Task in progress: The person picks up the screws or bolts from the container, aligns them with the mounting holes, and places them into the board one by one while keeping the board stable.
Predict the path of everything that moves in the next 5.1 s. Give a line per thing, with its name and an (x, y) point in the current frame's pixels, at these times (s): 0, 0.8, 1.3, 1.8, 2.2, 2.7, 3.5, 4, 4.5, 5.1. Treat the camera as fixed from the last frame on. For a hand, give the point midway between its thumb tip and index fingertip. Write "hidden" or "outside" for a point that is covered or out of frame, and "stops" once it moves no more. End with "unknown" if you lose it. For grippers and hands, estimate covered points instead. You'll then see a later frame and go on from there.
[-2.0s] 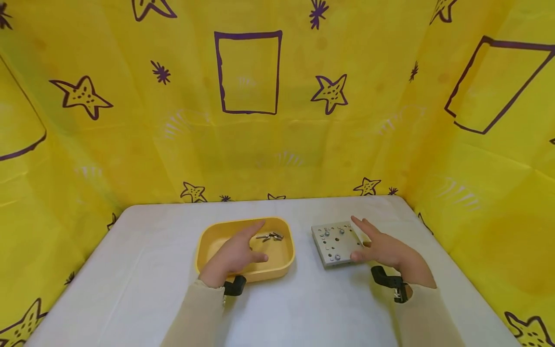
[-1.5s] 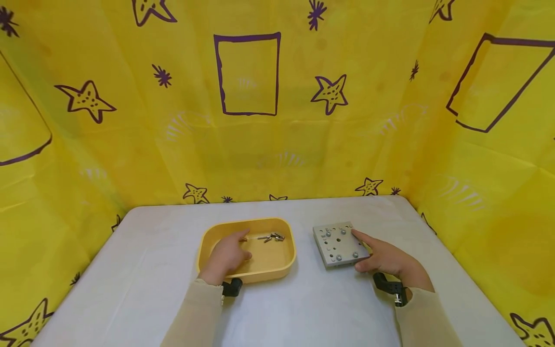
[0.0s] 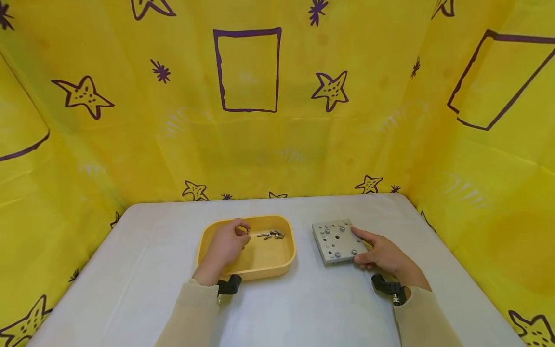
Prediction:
small silver screw: (245, 229) (310, 234) (329, 241) (330, 248) (330, 253) stops
left hand: (246, 235) (313, 241) (330, 246) (328, 247) (327, 248) (314, 237) (266, 241) (264, 241) (262, 247) (258, 245)

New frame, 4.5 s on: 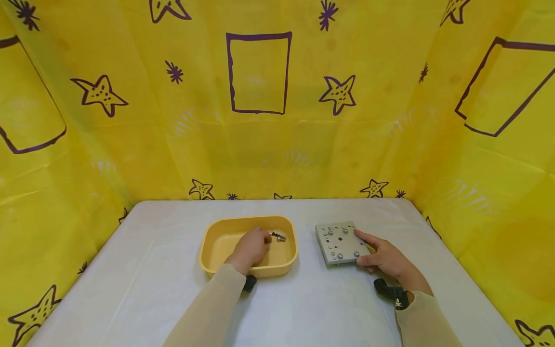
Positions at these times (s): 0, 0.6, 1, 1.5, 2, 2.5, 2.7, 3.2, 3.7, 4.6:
small silver screw: (267, 240) (266, 240) (263, 235) (276, 225) (313, 230) (333, 240) (334, 243) stops
left hand: (266, 246) (263, 244) (263, 240) (279, 228) (314, 233) (333, 240) (334, 242) (335, 243) (334, 237) (269, 237)

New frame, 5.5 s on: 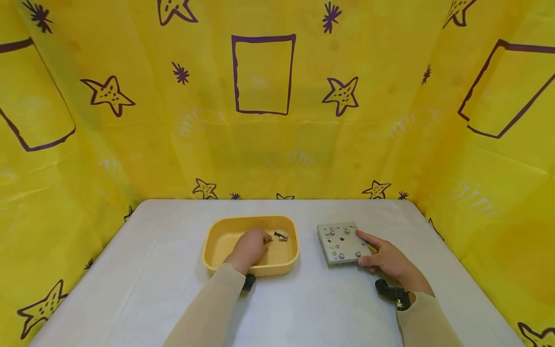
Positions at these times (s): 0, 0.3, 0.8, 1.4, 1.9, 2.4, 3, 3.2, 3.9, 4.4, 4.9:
long silver screw: (269, 240) (270, 244) (268, 242) (263, 236) (267, 232) (272, 223) (308, 221) (316, 221) (320, 228) (328, 234) (329, 239)
left hand: (266, 246) (264, 246) (263, 247) (263, 241) (267, 234) (276, 223) (312, 224) (320, 223) (321, 230) (328, 231) (328, 234)

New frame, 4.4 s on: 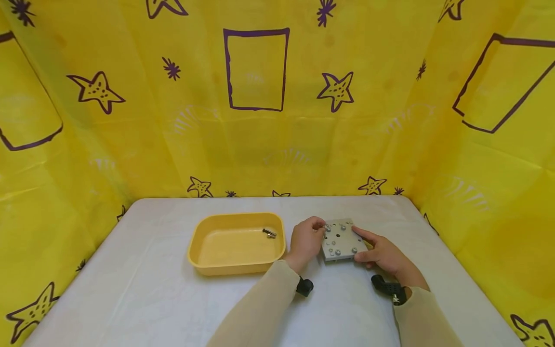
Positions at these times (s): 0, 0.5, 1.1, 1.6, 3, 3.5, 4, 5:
silver bolt: (271, 236) (271, 236) (271, 236) (271, 236) (271, 239) (270, 239) (270, 238) (278, 221)
left hand: (324, 228) (324, 232) (322, 221) (271, 213) (272, 236) (268, 242) (267, 242) (275, 219)

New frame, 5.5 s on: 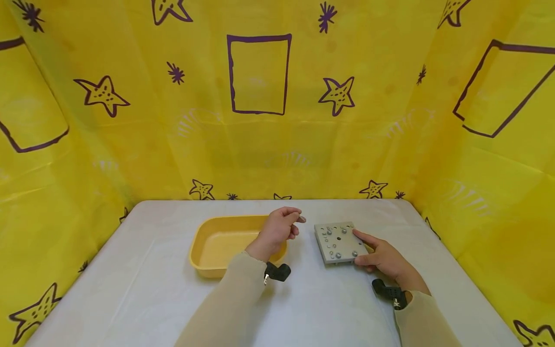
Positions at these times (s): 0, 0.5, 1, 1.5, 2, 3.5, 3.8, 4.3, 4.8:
silver bolt: (301, 218) (315, 222) (320, 225) (322, 228) (323, 233) stops
left hand: (297, 215) (313, 218) (318, 219) (320, 223) (323, 225) (262, 242) (259, 248) (258, 243) (261, 230)

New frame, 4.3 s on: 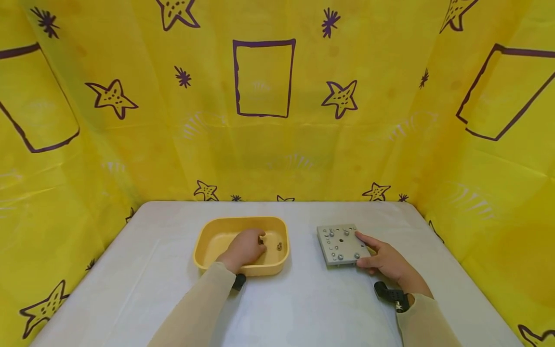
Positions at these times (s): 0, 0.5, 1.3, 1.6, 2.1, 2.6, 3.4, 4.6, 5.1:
black screw: (260, 240) (264, 228) (314, 213) (324, 213) (337, 222) (338, 225) stops
left hand: (261, 243) (264, 231) (315, 214) (326, 215) (336, 220) (336, 222) (337, 228) (277, 244) (277, 250)

